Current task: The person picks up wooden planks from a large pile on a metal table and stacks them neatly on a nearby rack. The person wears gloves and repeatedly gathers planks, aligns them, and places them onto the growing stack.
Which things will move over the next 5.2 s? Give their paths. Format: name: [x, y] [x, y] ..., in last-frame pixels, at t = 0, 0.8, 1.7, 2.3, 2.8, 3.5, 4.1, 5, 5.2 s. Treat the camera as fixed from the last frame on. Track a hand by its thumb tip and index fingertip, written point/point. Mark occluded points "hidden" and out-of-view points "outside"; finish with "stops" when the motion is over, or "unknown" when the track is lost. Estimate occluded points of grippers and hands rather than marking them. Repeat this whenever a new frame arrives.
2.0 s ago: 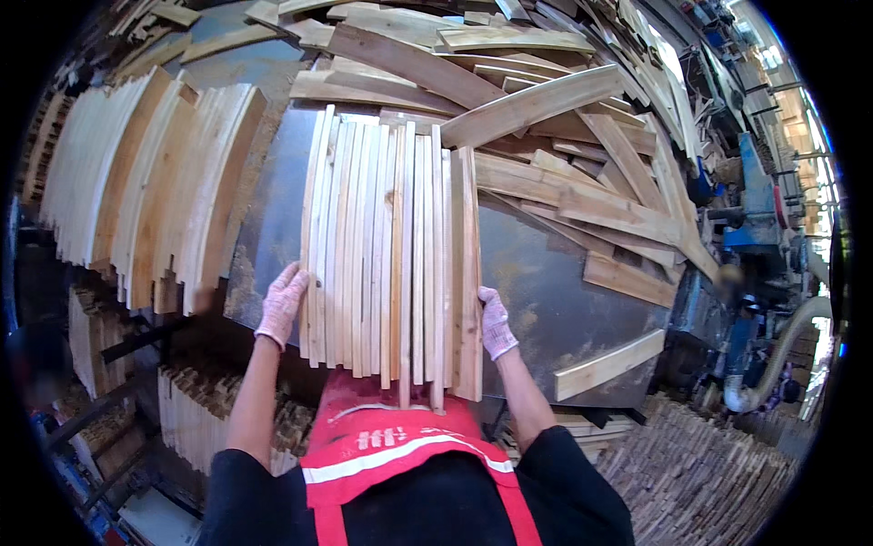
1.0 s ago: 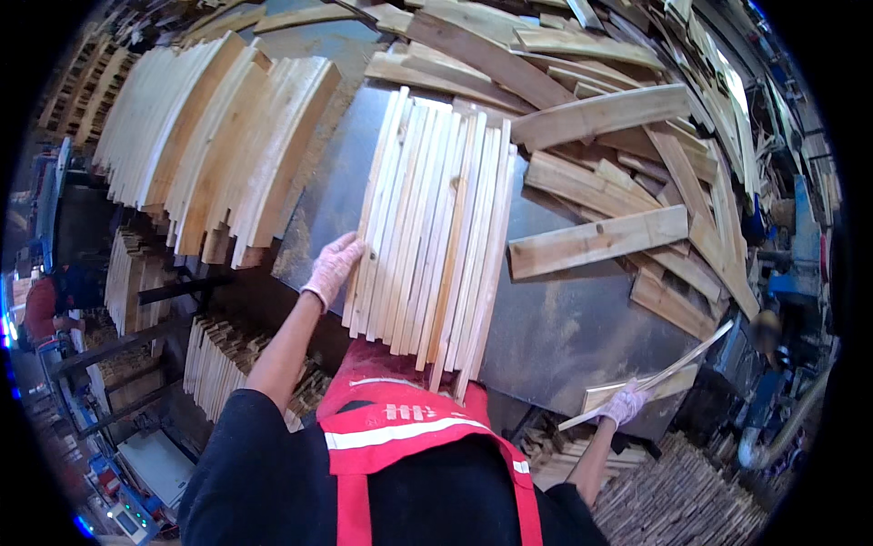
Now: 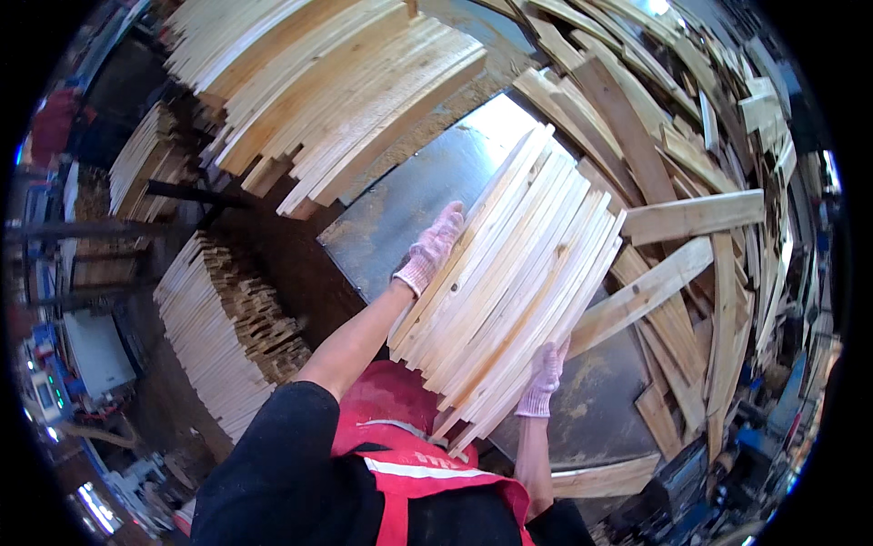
bundle of pale wooden planks: [507, 284] [427, 263] [266, 448] [342, 470] [335, 470] hidden hidden hidden hidden
pale wide wooden plank: hidden hidden hidden hidden [337, 501] [289, 510] [277, 512] [243, 485] [268, 486]
left hand: [447, 222]/[449, 204] [374, 278]/[368, 236] [283, 480]/[291, 472] [367, 493]/[369, 485] [351, 492]/[363, 505] [294, 517]/[298, 511] [275, 522]/[278, 516] [261, 506]/[256, 499] [306, 494]/[294, 500]
right hand: [553, 345]/[565, 328] [513, 302]/[506, 291] [254, 411]/[260, 410] [331, 444]/[328, 451] [355, 468]/[362, 453] [310, 516]/[318, 508] [293, 508]/[309, 507] [303, 492]/[313, 491] [332, 512]/[325, 503]

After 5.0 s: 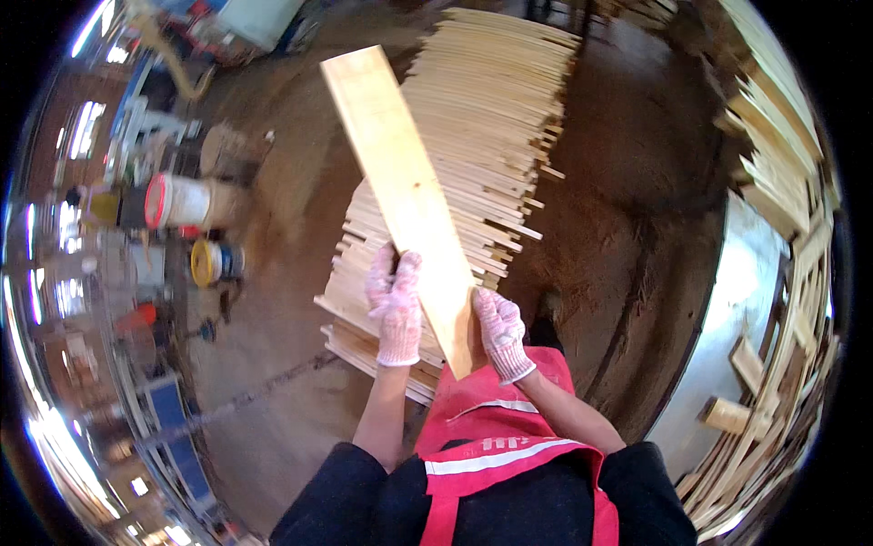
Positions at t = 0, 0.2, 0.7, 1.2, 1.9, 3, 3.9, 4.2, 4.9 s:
pale wide wooden plank: [405, 207] [374, 240] hidden hidden hidden hidden hidden hidden hidden
wooden plank with dark knots: hidden hidden hidden [773, 357] [782, 378] [783, 287] [820, 274] [772, 267] [778, 299]
tan wooden plank: hidden hidden hidden hidden [740, 405] [761, 341] [775, 246] [734, 250] [744, 284]
cracked pale wooden plank: hidden hidden hidden hidden [732, 340] [732, 340] [739, 320] [736, 397] [750, 439]
left hand: [417, 256]/[402, 240] [417, 294]/[373, 284] [378, 341]/[366, 328] [446, 292]/[435, 280] [754, 314]/[773, 290] [755, 282]/[745, 270] [775, 248]/[774, 225] [718, 263]/[728, 225] [729, 307]/[737, 261]
right hand: [473, 295]/[472, 304] [423, 341]/[426, 324] [511, 348]/[520, 345] [699, 331]/[719, 334] [726, 329]/[747, 338] [746, 344]/[751, 355] [713, 319]/[729, 340] [697, 432]/[720, 440] [722, 427]/[733, 452]

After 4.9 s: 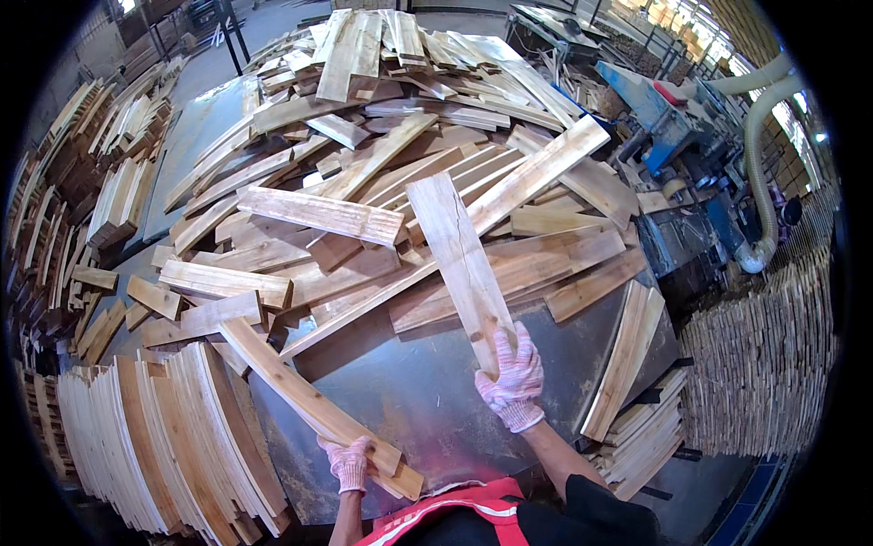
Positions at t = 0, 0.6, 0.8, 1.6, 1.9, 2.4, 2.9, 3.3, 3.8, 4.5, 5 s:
wooden plank with dark knots: [307, 396] [298, 368] [307, 397] [309, 393] [311, 408] [317, 431] hidden hidden hidden hidden hidden
tan wooden plank: [330, 416] [320, 392] [326, 407] [329, 403] [332, 413] [335, 431] hidden hidden hidden hidden hidden
cracked pale wooden plank: [464, 276] [481, 261] [449, 189] [337, 53] hidden hidden hidden hidden hidden hidden hidden
pinkish wooden plank: [322, 214] [322, 214] [322, 214] [350, 242] [366, 320] [346, 419] hidden hidden hidden hidden hidden
pale wooden plank: hidden hidden hidden [548, 224] [548, 224] [443, 265] [497, 314] [507, 323] [502, 345] [443, 353] [374, 426]
light wooden plank: hidden hidden hidden hidden hidden hidden [539, 250] [539, 250] [540, 234] [364, 432] hidden
reddish wooden plank: hidden hidden hidden [488, 309] [488, 309] [488, 309] [488, 309] [488, 309] [488, 309] [476, 325] [384, 424]
bundle of knotty wooden planks: hidden hidden hidden hidden hidden hidden [339, 428] [367, 424] [363, 421] [342, 426] [360, 428]
left hand: [371, 440]/[321, 435] [355, 418]/[308, 415] [368, 459]/[319, 450] [369, 449]/[325, 440] [365, 448]/[332, 442] [368, 443]/[313, 443] [359, 439]/[308, 438] [375, 399]/[326, 372] [468, 326]/[454, 275] [375, 474]/[349, 457] [345, 433]/[327, 426]
right hand: [484, 373]/[502, 330] [505, 339]/[513, 296] [457, 239]/[467, 187] [404, 317]/[408, 268] [409, 421]/[411, 380] [377, 320]/[360, 278] [468, 412]/[454, 398] [498, 362]/[528, 326] [495, 390]/[529, 370] [463, 387]/[478, 370] [405, 464]/[403, 435]

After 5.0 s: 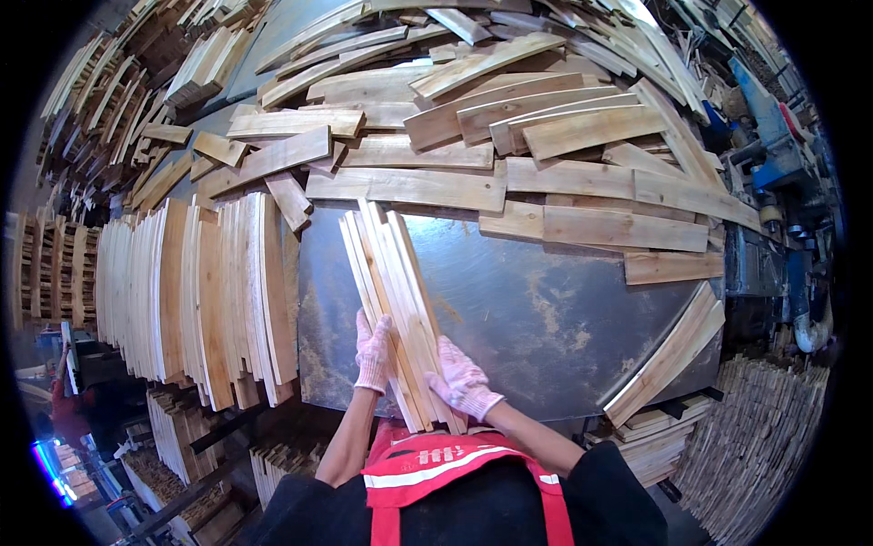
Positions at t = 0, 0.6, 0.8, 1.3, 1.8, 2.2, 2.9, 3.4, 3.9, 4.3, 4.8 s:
long pale wooden plank: [406, 187] [388, 199] [407, 187] [363, 202] [512, 243] [435, 286] hidden hidden hidden hidden hidden
brown wooden plank: [288, 199] [278, 197] [287, 190] [263, 164] [266, 235] [334, 281] [508, 256] [569, 284] [489, 231] [576, 289] [577, 297]
short tan wooden plank: hidden hidden hidden hidden [637, 189] [637, 189] [578, 270] [667, 441] [653, 445] [660, 432] hidden
golden wooden plank: hidden hidden hidden [557, 191] [557, 191] [535, 273] [529, 359] [525, 355] [463, 303] [576, 369] [599, 389]
left hand: [383, 316]/[367, 305] [318, 201]/[277, 217] [311, 199]/[274, 213] [281, 161]/[269, 169] [275, 299]/[308, 280] [349, 368]/[353, 334] [400, 335]/[424, 313] [547, 293]/[538, 247] [467, 256]/[462, 248] [558, 296]/[557, 297] [561, 299]/[553, 292]
right hand: [429, 369]/[440, 338] [468, 207]/[471, 166] [482, 196]/[482, 153] [442, 238]/[445, 180] [499, 338]/[517, 333] [506, 297]/[546, 273] [498, 362]/[511, 342] [642, 430]/[670, 426] [658, 429]/[646, 435] [669, 433]/[663, 428] [603, 353]/[606, 320]

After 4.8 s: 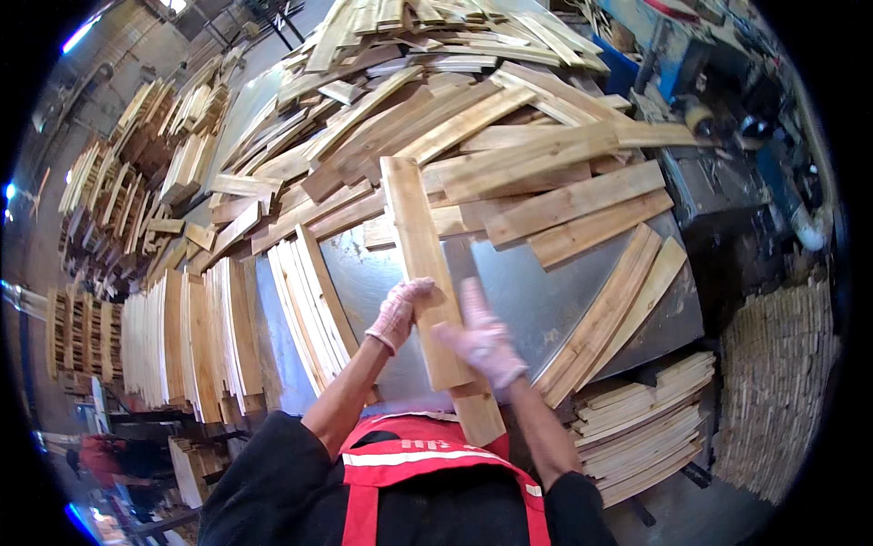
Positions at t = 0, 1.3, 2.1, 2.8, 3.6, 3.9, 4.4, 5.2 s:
brown wooden plank: [427, 273] [292, 333] hidden hidden hidden hidden hidden hidden
pair of wooden planks: [529, 164] [469, 255] [366, 228] [258, 305] hidden hidden hidden hidden
smooth wooden plank: [576, 202] [576, 202] [580, 210] [383, 301] hidden hidden hidden hidden
yellowish wooden plank: hidden hidden hidden [511, 171] [513, 230] [502, 222] [608, 240] [527, 253]
light tan wooden plank: hidden hidden [412, 146] [412, 146] [429, 151] [406, 141] [524, 104] [531, 83]
orange-brown wooden plank: [600, 228] [600, 228] [600, 228] [600, 228] [600, 228] [600, 228] [600, 228] [537, 267]
pair of tan wooden planks: hidden hidden hidden hidden hidden hidden [526, 146] [441, 156]
left hand: [419, 281]/[426, 281] [273, 300]/[290, 310] [362, 247]/[387, 255] [277, 325]/[286, 325] [361, 182]/[364, 147] [337, 193]/[343, 189] [473, 155]/[467, 132] [374, 196]/[407, 221]
right hand: [479, 322]/[493, 293] [460, 272]/[489, 268] [527, 220]/[574, 224] [426, 379]/[434, 362] [490, 294]/[539, 271] [508, 317]/[532, 278] [577, 248]/[620, 254] [526, 302]/[515, 268]

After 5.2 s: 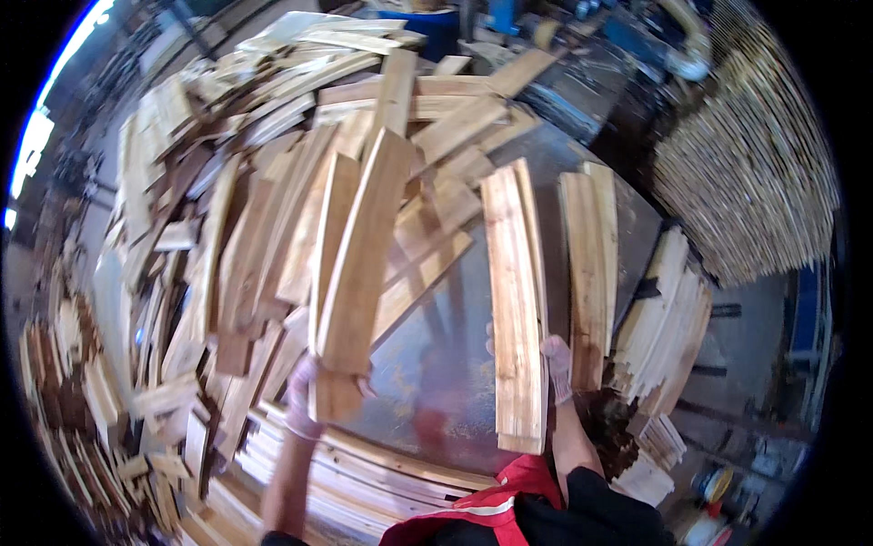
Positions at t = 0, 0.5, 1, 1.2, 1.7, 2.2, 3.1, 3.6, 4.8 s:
yellowish wooden plank: [516, 303] [437, 334] [374, 433] hidden hidden hidden hidden hidden hidden
orange-brown wooden plank: [532, 307] [416, 345] [373, 448] hidden hidden hidden hidden hidden hidden
pair of tan wooden planks: [352, 266] [395, 384] [370, 459] hidden hidden hidden hidden hidden hidden
bundle of knotty wooden planks: [362, 478] [362, 478] [356, 472] [356, 465] [369, 482] [217, 535] [387, 471] [387, 472] outside
left hand: [314, 362]/[359, 349] [453, 452]/[423, 412] [390, 524]/[362, 519] [361, 523]/[349, 513] [315, 511]/[330, 486] outside [357, 514]/[354, 500] [365, 517]/[361, 508] outside
right hand: [542, 345]/[499, 315] [446, 375]/[442, 344] [407, 447]/[383, 422] [360, 411]/[353, 388] [376, 432]/[372, 416] outside/[234, 473] [453, 434]/[439, 420] [434, 433]/[428, 413] [376, 527]/[379, 520]

